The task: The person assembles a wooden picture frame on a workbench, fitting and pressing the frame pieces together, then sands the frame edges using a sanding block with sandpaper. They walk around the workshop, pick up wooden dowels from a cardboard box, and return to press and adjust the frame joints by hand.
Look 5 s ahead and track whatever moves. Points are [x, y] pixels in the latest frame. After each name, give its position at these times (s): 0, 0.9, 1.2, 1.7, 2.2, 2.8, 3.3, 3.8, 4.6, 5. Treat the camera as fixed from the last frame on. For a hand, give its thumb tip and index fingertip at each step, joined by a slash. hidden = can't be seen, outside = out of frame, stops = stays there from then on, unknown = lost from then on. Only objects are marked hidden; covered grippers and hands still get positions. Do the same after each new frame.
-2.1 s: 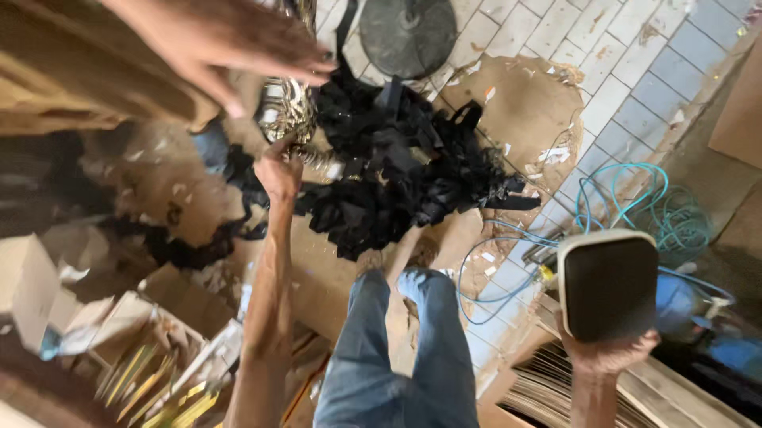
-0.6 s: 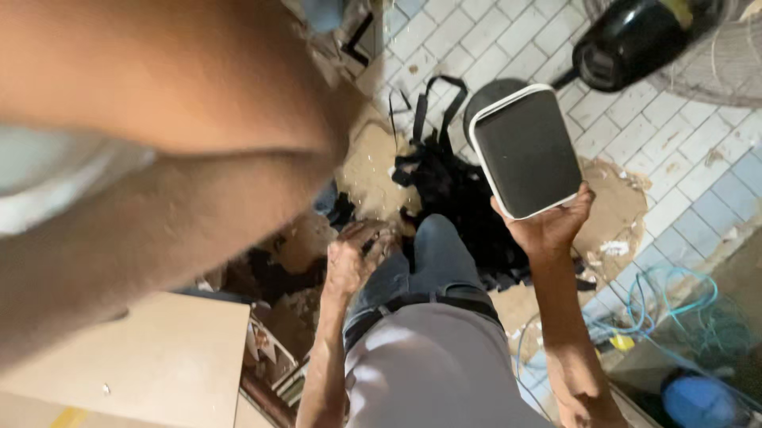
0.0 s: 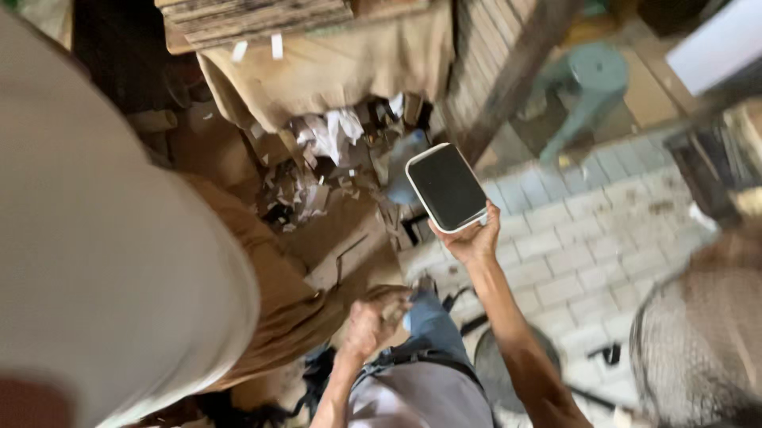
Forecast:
white tray with black sponge: [446, 188] [440, 78] [432, 69] [426, 49] [428, 41] [429, 42] [422, 48] [418, 46] [405, 66] [418, 69]
left hand: [403, 310]/[408, 293] [411, 19]/[415, 17] [413, 24]/[429, 6] [420, 9]/outside [420, 5]/outside [419, 5]/outside [411, 18]/[421, 9] [411, 20]/[421, 9] [413, 17]/[424, 4] [415, 14]/[425, 6]
right hand: [492, 200]/[462, 193] [472, 82]/[449, 73] [462, 68]/[441, 63] [455, 40]/[425, 41] [456, 25]/[424, 33] [457, 25]/[425, 36] [441, 21]/[411, 38] [430, 14]/[408, 38] [411, 36]/[395, 55] [438, 44]/[417, 63]

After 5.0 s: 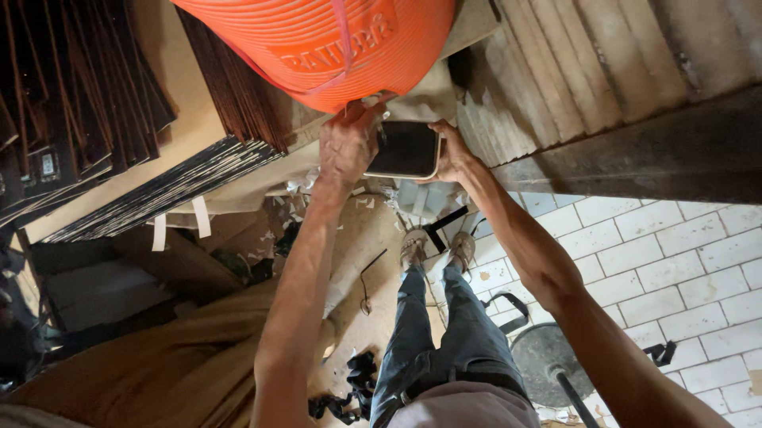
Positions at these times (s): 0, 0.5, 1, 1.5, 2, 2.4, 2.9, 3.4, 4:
white tray with black sponge: [401, 150] [407, 144] [398, 149] [405, 156] [400, 153] [366, 219] outside outside outside
left hand: [374, 117]/[386, 103] [375, 114]/[386, 101] [379, 119]/[392, 91] [376, 117]/[389, 96] [380, 140]/[366, 94] [402, 391]/[393, 387] outside outside outside
right hand: [425, 116]/[401, 129] [429, 113]/[404, 119] [411, 108]/[383, 120] [420, 113]/[393, 128] [399, 110]/[370, 127] [371, 192]/[354, 204] outside outside outside

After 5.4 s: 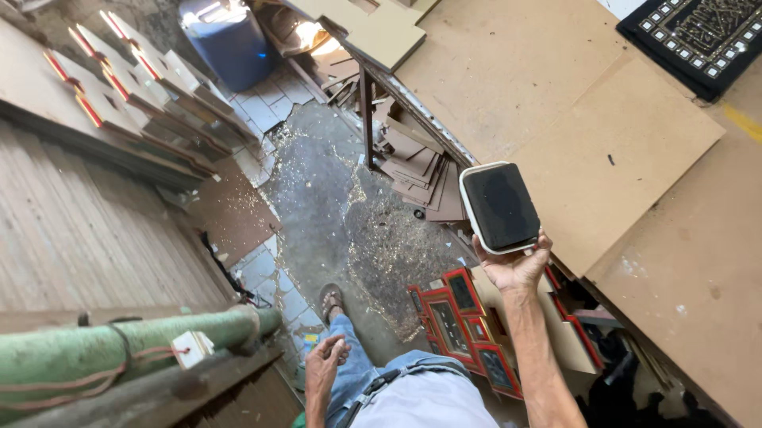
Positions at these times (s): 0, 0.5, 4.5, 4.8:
white tray with black sponge: [500, 208] [486, 158] [482, 129] [482, 129]
left hand: [343, 336]/[347, 330] [308, 182]/[309, 178] unknown
right hand: [543, 230]/[520, 212] [514, 192]/[502, 179] [405, 174]/[403, 174] [406, 167]/[404, 166]

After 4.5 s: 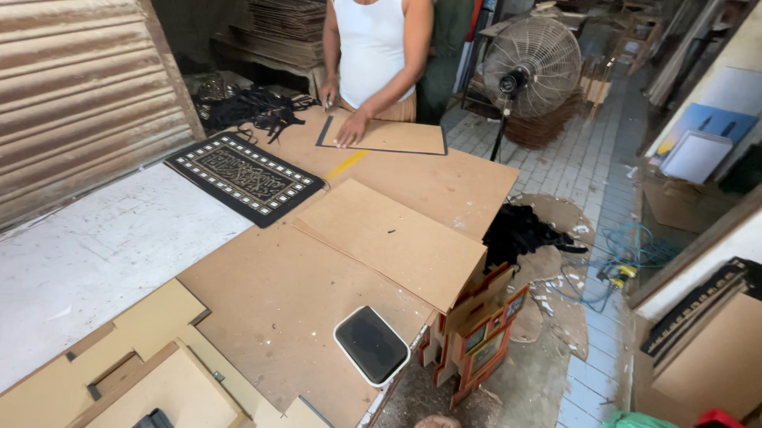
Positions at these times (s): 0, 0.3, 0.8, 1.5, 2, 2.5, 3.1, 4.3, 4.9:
right hand: [403, 424]/outside [398, 424]/outside [382, 410]/[375, 417] outside outside outside outside outside outside

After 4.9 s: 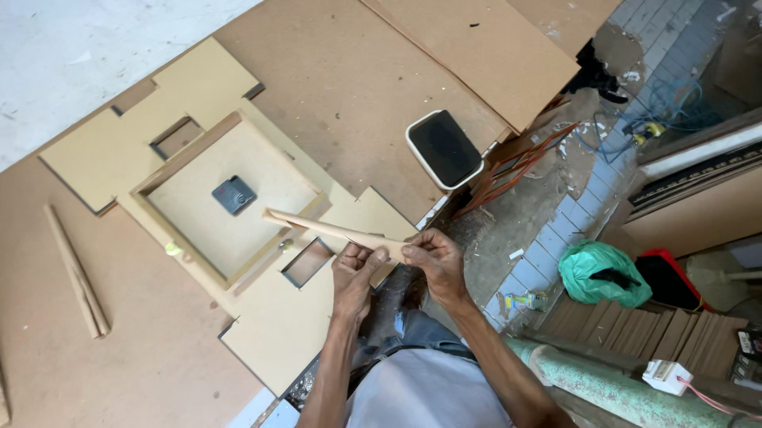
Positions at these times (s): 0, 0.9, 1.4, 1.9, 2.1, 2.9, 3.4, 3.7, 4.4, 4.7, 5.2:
curled brown paper tape strip: [339, 234] [453, 191] [476, 169] [402, 193] [413, 164] [416, 157] [416, 159] [416, 162] [402, 139] [393, 141] [399, 142]
left hand: [383, 253]/[380, 239] [438, 217]/[434, 202] [404, 139]/[388, 135] [454, 210]/[451, 207] [448, 184]/[444, 185] [440, 164]/[431, 159] [427, 153]/[423, 147] [420, 156]/[413, 155] [422, 139]/[419, 132] [415, 144]/[410, 136] [416, 143]/[407, 130]
right hand: [408, 249]/[412, 245] [498, 228]/[499, 217] [516, 203]/[516, 190] [460, 221]/[454, 211] [460, 203]/[459, 193] [449, 185]/[456, 170] [446, 184]/[458, 165] [443, 180]/[457, 159] [413, 193]/[427, 153] [417, 189]/[414, 163] [428, 195]/[421, 177]

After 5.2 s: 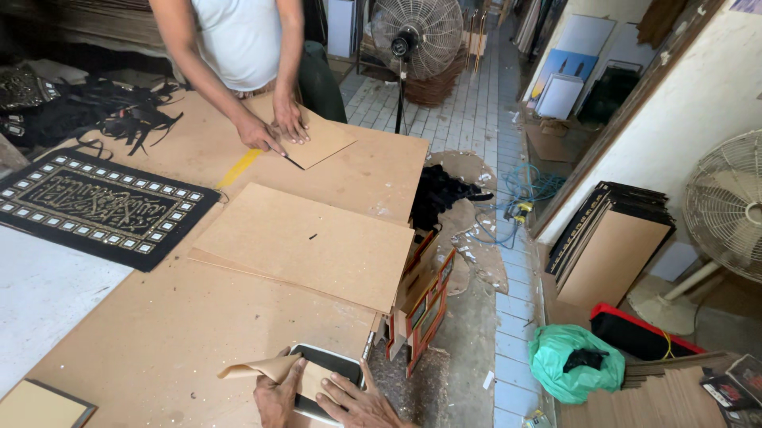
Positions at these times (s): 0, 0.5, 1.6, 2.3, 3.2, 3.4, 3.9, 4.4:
curled brown paper tape strip: [283, 370] [271, 374] [301, 375] [291, 375] [391, 402] [405, 411] [397, 385] [345, 419]
left hand: [301, 361]/[290, 350] [296, 362]/[290, 354] [219, 352]/[196, 343] [373, 427]/[328, 370] [371, 421]/[347, 372] [366, 413]/[355, 374] [360, 420]/[334, 362] outside/[368, 411]
right hand: [334, 414]/[320, 395] [320, 415]/[306, 383] outside/[344, 399] [347, 399]/[359, 381] [450, 426]/[450, 426] outside [449, 393]/[448, 384] outside/[395, 423]

